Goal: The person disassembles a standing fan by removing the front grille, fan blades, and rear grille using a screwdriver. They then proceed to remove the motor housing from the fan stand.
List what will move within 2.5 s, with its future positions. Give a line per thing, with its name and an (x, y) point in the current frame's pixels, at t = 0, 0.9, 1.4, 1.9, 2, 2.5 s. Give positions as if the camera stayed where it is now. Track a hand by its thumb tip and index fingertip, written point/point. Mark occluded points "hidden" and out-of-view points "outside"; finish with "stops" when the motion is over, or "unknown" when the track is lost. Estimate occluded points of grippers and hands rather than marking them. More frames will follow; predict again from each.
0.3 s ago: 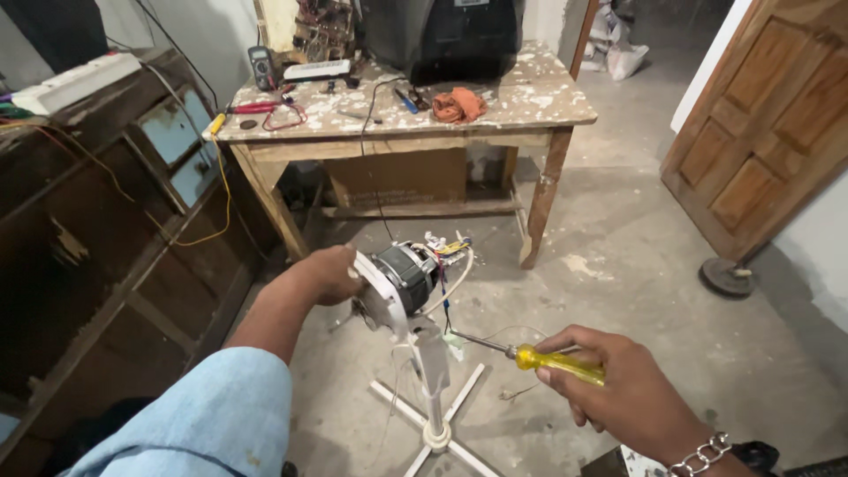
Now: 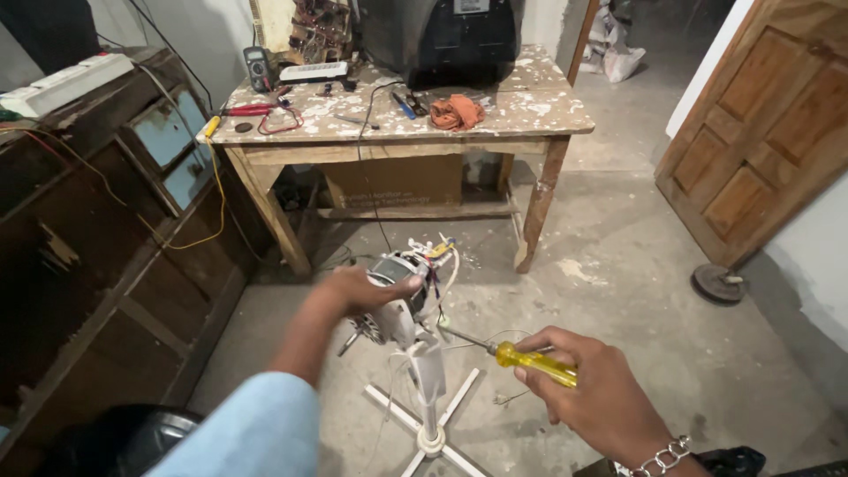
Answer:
yellow-handled screwdriver: (509, 355) (479, 282) (480, 266) (446, 220) (441, 225) (429, 239)
white standing fan with exposed motor: (399, 291) (400, 311) (387, 314) (388, 312) (392, 312) (378, 318)
left hand: (418, 292)/(375, 288) (388, 308)/(351, 271) (362, 315)/(335, 309) (362, 317)/(343, 304) (366, 316)/(341, 304) (346, 321)/(327, 318)
right hand: (514, 368)/(517, 352) (494, 294)/(490, 279) (496, 269)/(486, 263) (459, 223)/(446, 213) (454, 231)/(443, 219) (450, 240)/(431, 231)

